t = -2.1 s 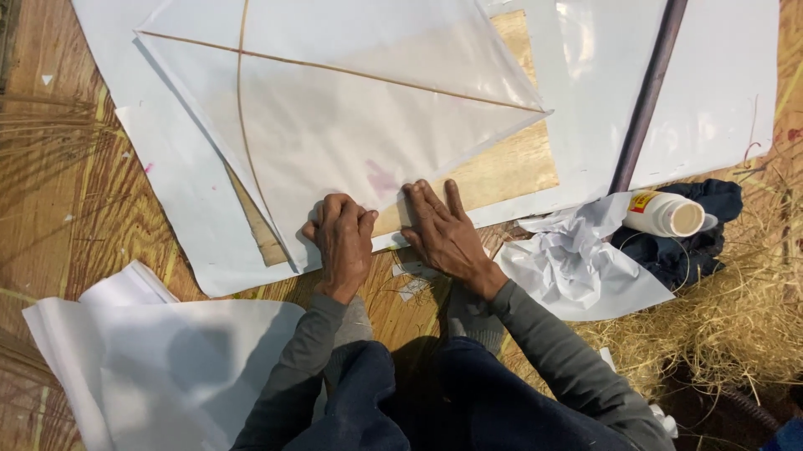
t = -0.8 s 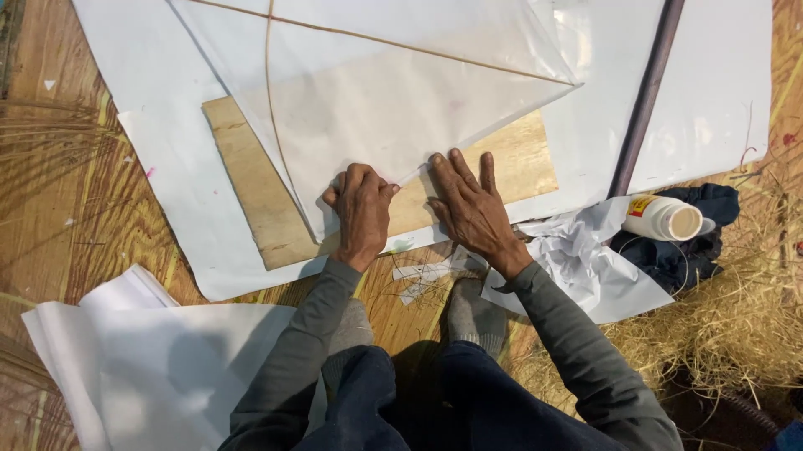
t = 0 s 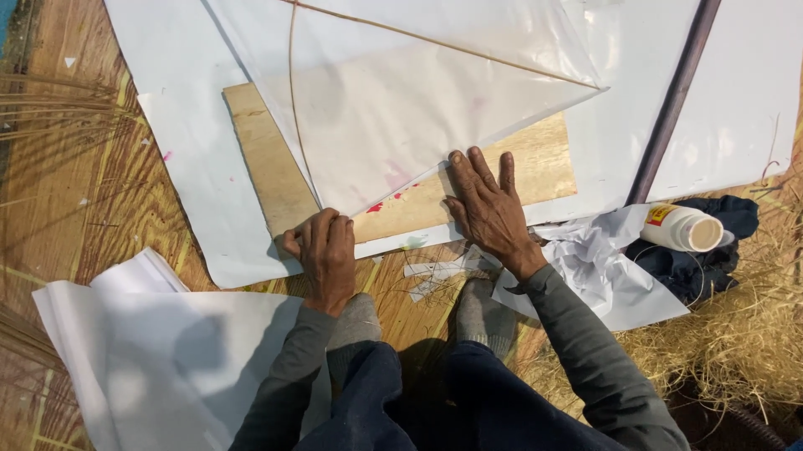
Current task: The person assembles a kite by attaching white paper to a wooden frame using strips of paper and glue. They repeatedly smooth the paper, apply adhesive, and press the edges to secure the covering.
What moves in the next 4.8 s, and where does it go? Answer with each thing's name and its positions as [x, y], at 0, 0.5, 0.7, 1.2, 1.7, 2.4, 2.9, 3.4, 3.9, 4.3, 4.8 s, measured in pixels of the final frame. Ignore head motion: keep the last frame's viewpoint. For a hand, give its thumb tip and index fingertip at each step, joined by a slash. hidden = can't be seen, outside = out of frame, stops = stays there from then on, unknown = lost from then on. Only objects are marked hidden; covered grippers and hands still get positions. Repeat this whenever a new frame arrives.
white paper kite with wooden frame: [389, 56] [390, 59] [390, 59] [390, 56] [391, 55] [394, 57] [394, 59] [391, 57] [367, 70] stops
left hand: [349, 221]/[347, 221] [339, 219]/[339, 222] [340, 221]/[336, 224] [334, 220]/[332, 222] [332, 218]/[323, 214] [327, 221]/[323, 212] [327, 221]/[323, 213] [318, 225]/[315, 215] [284, 237]/[279, 226] [415, 207]/[409, 182] [433, 195]/[443, 197]
right hand: [443, 199]/[448, 156] [443, 198]/[447, 156] [443, 198]/[446, 156] [444, 198]/[446, 156] [427, 205]/[436, 159] [353, 243]/[365, 190] [337, 253]/[338, 204] [436, 204]/[463, 153] [481, 201]/[510, 154] [710, 236]/[750, 211] [652, 247]/[686, 251]

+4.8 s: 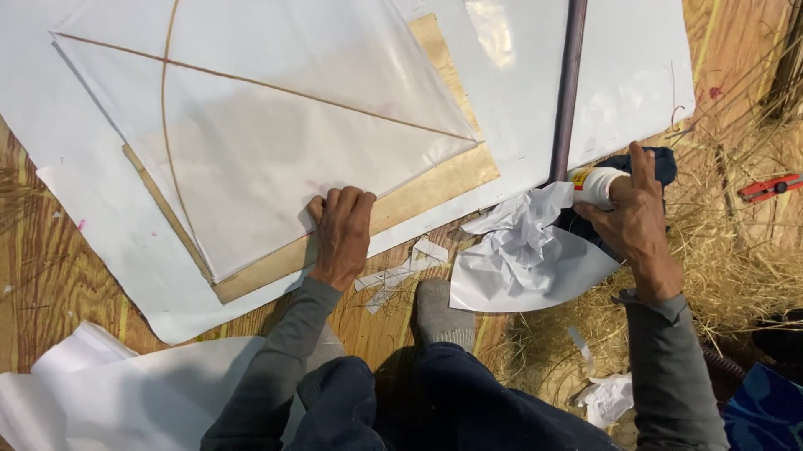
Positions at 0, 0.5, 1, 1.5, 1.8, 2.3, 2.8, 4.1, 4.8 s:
white paper kite with wooden frame: [257, 99] [263, 108] [267, 116] stops
left hand: [362, 206]/[371, 206] [364, 222]/[372, 218] [368, 228]/[377, 225] [374, 231]/[381, 220] [378, 234]/[397, 216] [378, 234]/[399, 218] [377, 230]/[397, 218] [383, 229]/[394, 218] [388, 228]/[392, 218]
right hand: [583, 211]/[613, 208] [582, 211]/[611, 204] [579, 207]/[607, 201] [583, 202]/[607, 193] [546, 187]/[554, 172] [498, 186]/[486, 176] [500, 193]/[484, 187] [487, 208]/[482, 181] [405, 243]/[405, 206]

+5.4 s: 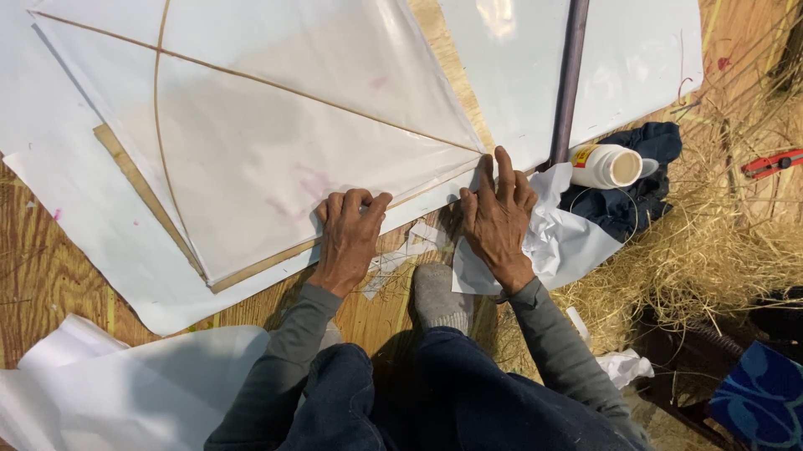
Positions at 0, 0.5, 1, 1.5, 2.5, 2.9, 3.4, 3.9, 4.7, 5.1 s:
white paper kite with wooden frame: [250, 94] [250, 96] [251, 95] [253, 95] [251, 96] [251, 97] [251, 95] [252, 93] [264, 102] [264, 105]
left hand: [384, 210]/[387, 204] [383, 210]/[387, 203] [384, 209]/[386, 204] [386, 211]/[387, 201] [380, 217]/[392, 205] [381, 214]/[391, 205] [385, 213]/[388, 201] [382, 212]/[378, 217] [291, 255]/[290, 243] [277, 255]/[275, 251]
right hand: [463, 192]/[484, 160] [412, 218]/[422, 178] [450, 199]/[465, 164] [406, 222]/[410, 196] [467, 191]/[471, 160] [472, 185]/[481, 154] [420, 211]/[422, 173] [535, 186]/[545, 156] [584, 190]/[618, 182] [444, 218]/[458, 186]

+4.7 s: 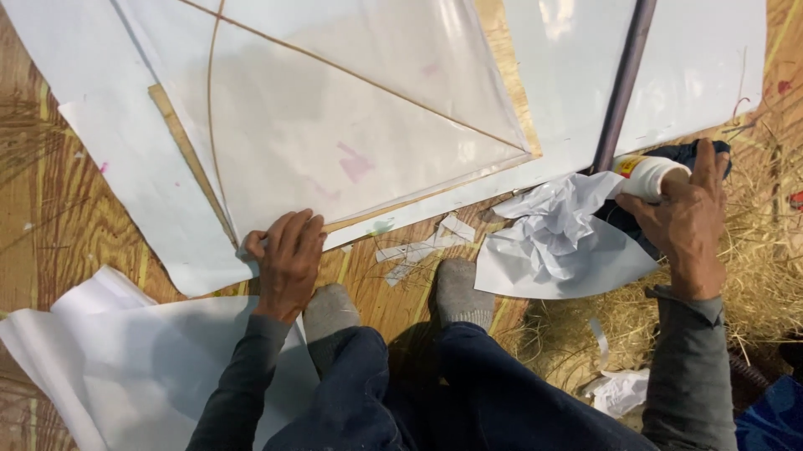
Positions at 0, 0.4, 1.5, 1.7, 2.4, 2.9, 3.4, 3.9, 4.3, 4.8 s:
white paper kite with wooden frame: [311, 78] [311, 81] [314, 89] [314, 88] [316, 88] [314, 88] [313, 87] [312, 88] [314, 90] [317, 93]
left hand: [320, 233]/[321, 221] [306, 232]/[305, 228] [315, 243]/[312, 231] [316, 244]/[313, 231] [315, 247]/[313, 234] [314, 247]/[313, 233] [313, 247]/[314, 234] [267, 243]/[269, 229] [259, 248]/[251, 229] [246, 250]/[254, 229]
right hand: [621, 200]/[658, 196] [477, 213]/[496, 182] [375, 237]/[375, 204] [367, 242]/[364, 210] [379, 234]/[382, 200] [432, 211]/[437, 184] [488, 203]/[496, 184] [630, 188]/[664, 180] [629, 185]/[665, 176] [339, 245]/[314, 233]

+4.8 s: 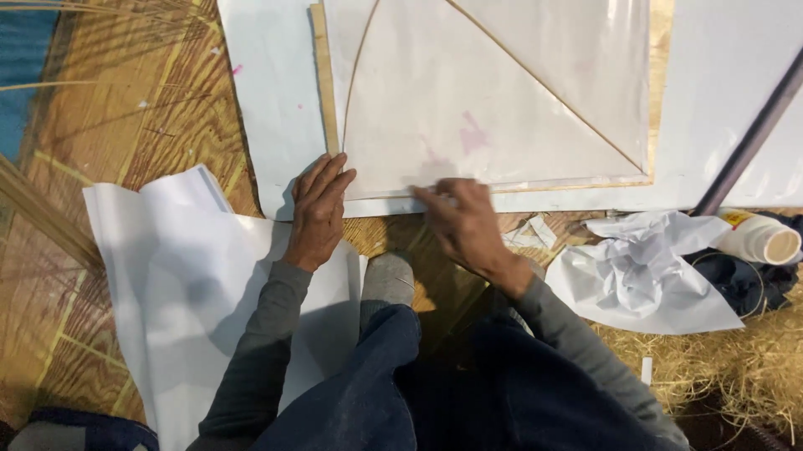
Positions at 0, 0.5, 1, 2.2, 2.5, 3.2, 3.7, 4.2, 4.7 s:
white paper kite with wooden frame: [464, 60] [461, 61] [461, 62] [467, 63] [466, 61] [480, 45] [477, 27] stops
left hand: [340, 192]/[354, 175] [339, 189]/[351, 168] [340, 189]/[357, 170] [342, 191]/[356, 174] [344, 190]/[357, 173] [392, 218]/[390, 178] [551, 190]/[587, 152] [561, 177]/[582, 157] [563, 168]/[579, 157]
right hand: [432, 214]/[415, 194] [366, 205]/[351, 200] [361, 213]/[359, 208] [464, 220]/[466, 198] [455, 220]/[458, 203] [650, 195]/[674, 166] [649, 178]/[704, 127] [653, 181]/[703, 136] [635, 171]/[691, 128]

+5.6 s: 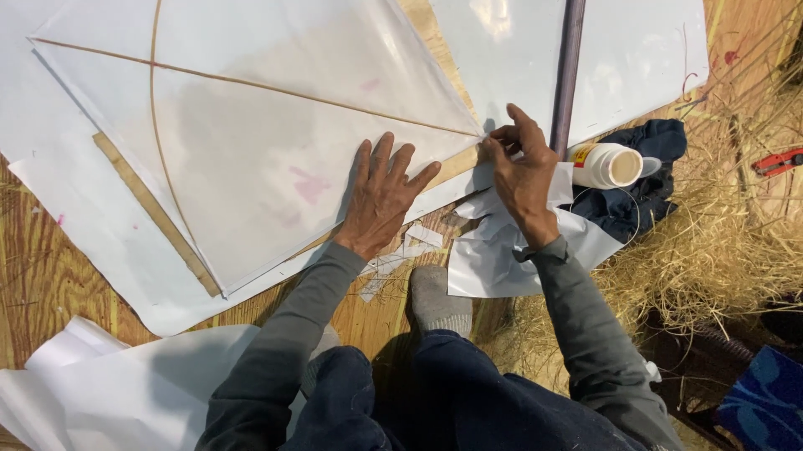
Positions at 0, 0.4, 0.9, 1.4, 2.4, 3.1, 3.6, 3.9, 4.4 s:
white paper kite with wooden frame: [246, 98] [246, 98] [244, 99] [248, 98] [257, 97] [266, 104] stops
left hand: [399, 183]/[433, 166] [401, 186]/[432, 167] [402, 185]/[429, 164] [415, 243]/[403, 197] [390, 242]/[360, 199] [291, 252]/[286, 232] [287, 248]/[284, 231] [288, 250]/[281, 232] [313, 267]/[295, 240]
right hand: [487, 139]/[507, 105] [483, 138]/[505, 102] [480, 140]/[508, 101] [484, 135]/[516, 95] [414, 108]/[426, 58] [419, 107]/[427, 57] [298, 194]/[291, 151] [302, 184]/[300, 133] [414, 106]/[430, 52]

